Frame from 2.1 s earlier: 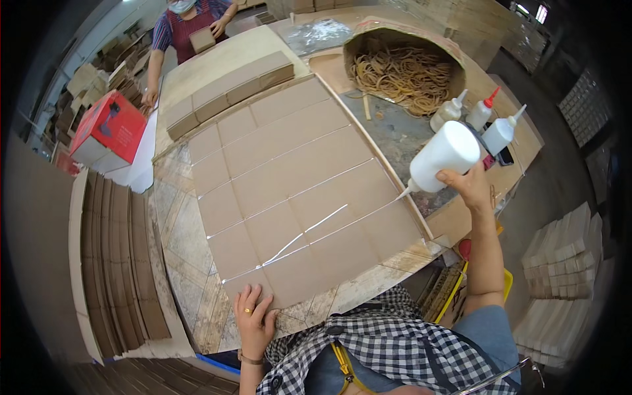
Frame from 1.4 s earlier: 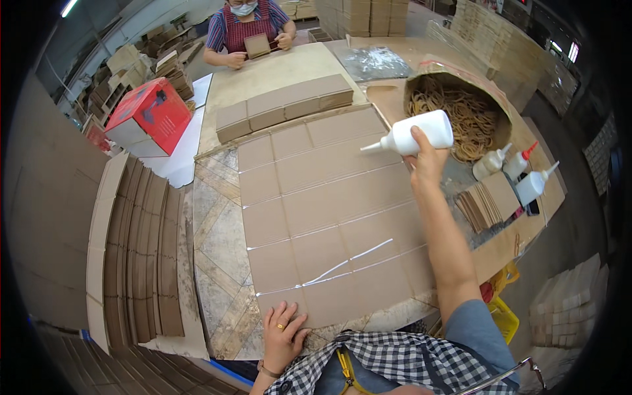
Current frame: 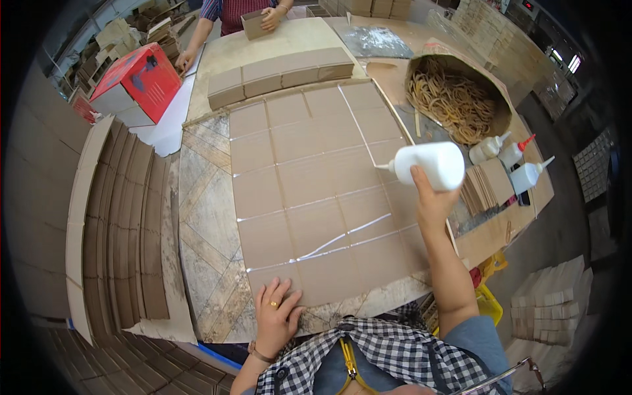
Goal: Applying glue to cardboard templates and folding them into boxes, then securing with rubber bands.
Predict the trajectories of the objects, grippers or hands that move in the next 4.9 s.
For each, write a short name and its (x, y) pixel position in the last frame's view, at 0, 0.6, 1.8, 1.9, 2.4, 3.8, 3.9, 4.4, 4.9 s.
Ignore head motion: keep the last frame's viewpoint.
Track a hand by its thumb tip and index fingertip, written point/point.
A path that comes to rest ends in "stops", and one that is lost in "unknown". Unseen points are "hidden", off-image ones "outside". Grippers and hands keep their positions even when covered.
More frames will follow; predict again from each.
large white glue bottle: (428, 165) (492, 277) (337, 81) (350, 99) (421, 258) (401, 210) (407, 227) (456, 238) (310, 87)
right hand: (414, 168)/(445, 156) (482, 286)/(500, 268) (324, 82)/(358, 74) (336, 100)/(371, 87) (404, 271)/(430, 245) (384, 220)/(422, 195) (393, 237)/(418, 214) (456, 253)/(471, 227) (298, 82)/(327, 74)

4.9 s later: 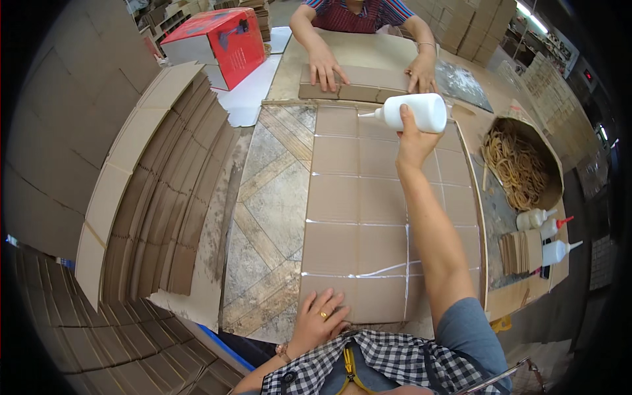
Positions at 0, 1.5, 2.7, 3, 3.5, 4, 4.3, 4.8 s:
large white glue bottle: (413, 114) (418, 193) (510, 284) (518, 221) (484, 131) (488, 134) (498, 161) (507, 216)
left hand: (344, 323)/(346, 309) (346, 320)/(348, 306) (340, 319)/(338, 305) (335, 322)/(337, 307) (333, 329)/(332, 313) (331, 329)/(332, 313) (333, 325)/(334, 311) (331, 320)/(334, 308)
right hand: (406, 106)/(430, 107) (403, 199)/(437, 187) (522, 290)/(517, 277) (523, 219)/(528, 219) (477, 125)/(499, 137) (481, 129)/(503, 140) (493, 158)/(514, 168) (500, 214)/(520, 218)

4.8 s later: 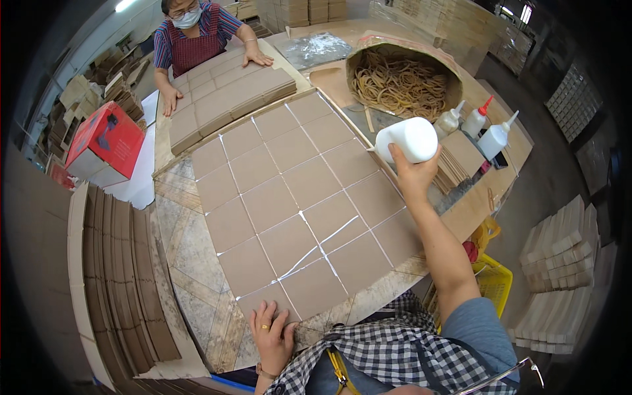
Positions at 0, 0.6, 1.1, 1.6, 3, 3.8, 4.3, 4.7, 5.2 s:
large white glue bottle: (406, 142) (449, 204) (469, 241) (484, 262) (498, 183) stops
small cardboard square: hidden hidden hidden hidden (455, 150) (459, 150) (329, 212) (329, 243) (315, 282)
left hand: (292, 326)/(286, 314) (290, 323)/(284, 312) (287, 322)/(281, 311) (284, 322)/(279, 311) (285, 330)/(270, 309) (291, 327)/(281, 306) stops
right hand: (391, 146)/(421, 135) (434, 209)/(466, 194) (452, 247)/(485, 229) (470, 270)/(499, 250) (489, 201)/(480, 199) (458, 149)/(463, 132) (348, 222)/(338, 220) (350, 251)/(339, 249) (333, 285)/(323, 285)

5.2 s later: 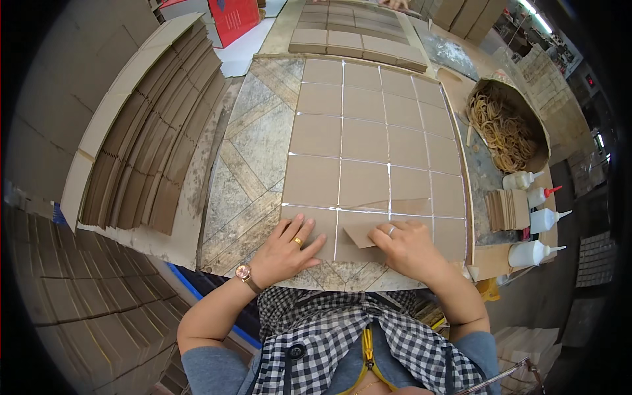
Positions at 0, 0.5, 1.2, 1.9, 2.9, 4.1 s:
creased four-panel cardboard strip: (375, 251) (372, 245) (370, 252) (369, 266) (397, 273) (388, 267)
small cardboard square: (363, 233) (359, 217) (351, 227) hidden (343, 232) (353, 240)
left hand: (317, 263)/(323, 238) (319, 262)/(324, 237) (314, 281)/(323, 264) (289, 280)/(295, 285) (344, 283)/(331, 237) (328, 282)/(358, 235)
right hand: (387, 242)/(382, 236) (376, 231)/(373, 226) (375, 236)/(371, 229) (352, 249)/(343, 242) (359, 233)/(359, 226) (442, 286)/(433, 288)

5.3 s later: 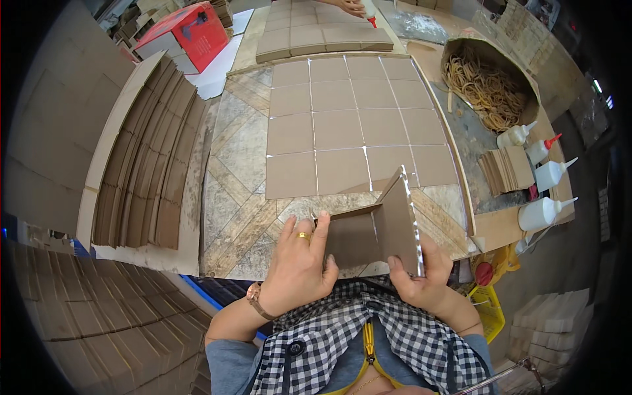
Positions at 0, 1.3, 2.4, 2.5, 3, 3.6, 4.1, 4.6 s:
creased four-panel cardboard strip: (375, 235) (374, 234) (371, 236) (374, 234) (372, 234) (352, 234) (348, 233) (346, 239)
left hand: (327, 259)/(325, 212) (329, 258)/(325, 212) (340, 260)/(325, 212) (341, 260)/(326, 213) (341, 257)/(325, 211) (332, 276)/(307, 213) (301, 269)/(307, 229) (301, 264)/(298, 232)
right hand: (394, 260)/(407, 226) (400, 247)/(399, 252) (397, 249)/(394, 239) (392, 248)/(392, 225) (389, 243)/(396, 194) (386, 258)/(365, 214) (370, 269)/(368, 217) (474, 120)/(476, 117)

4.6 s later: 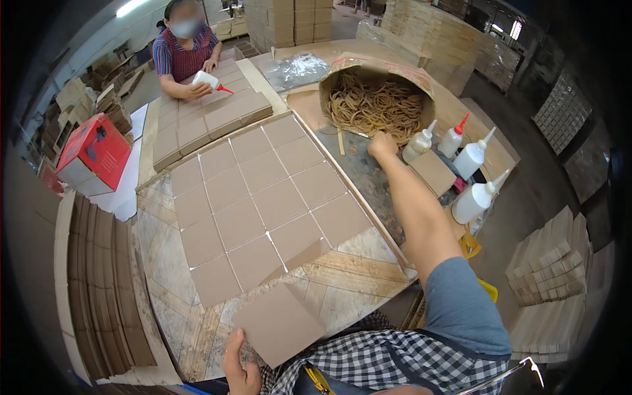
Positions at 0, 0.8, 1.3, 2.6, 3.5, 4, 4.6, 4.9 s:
creased four-panel cardboard strip: (279, 324) (275, 339) (284, 339) (287, 323) (287, 320) (285, 319) (295, 316) (295, 308)
small cardboard square: hidden hidden hidden (288, 321) (288, 319) (284, 319) (301, 337) (297, 311)
tan rubber band: hidden (227, 328) (237, 320) (285, 316) hidden hidden hidden hidden
left hand: (253, 354)/(239, 330) (248, 339)/(218, 313) (245, 329)/(242, 323) (254, 331)/(235, 303) (262, 316)/(238, 292) (282, 354)/(240, 307) (260, 328)/(244, 306) (263, 332)/(248, 310)
right hand: (377, 143)/(378, 139) (234, 333)/(233, 327) (242, 322)/(235, 316) (320, 284)/(293, 272) (306, 302)/(291, 264) (325, 337)/(304, 273) (311, 261)/(310, 272) (315, 269)/(322, 281)

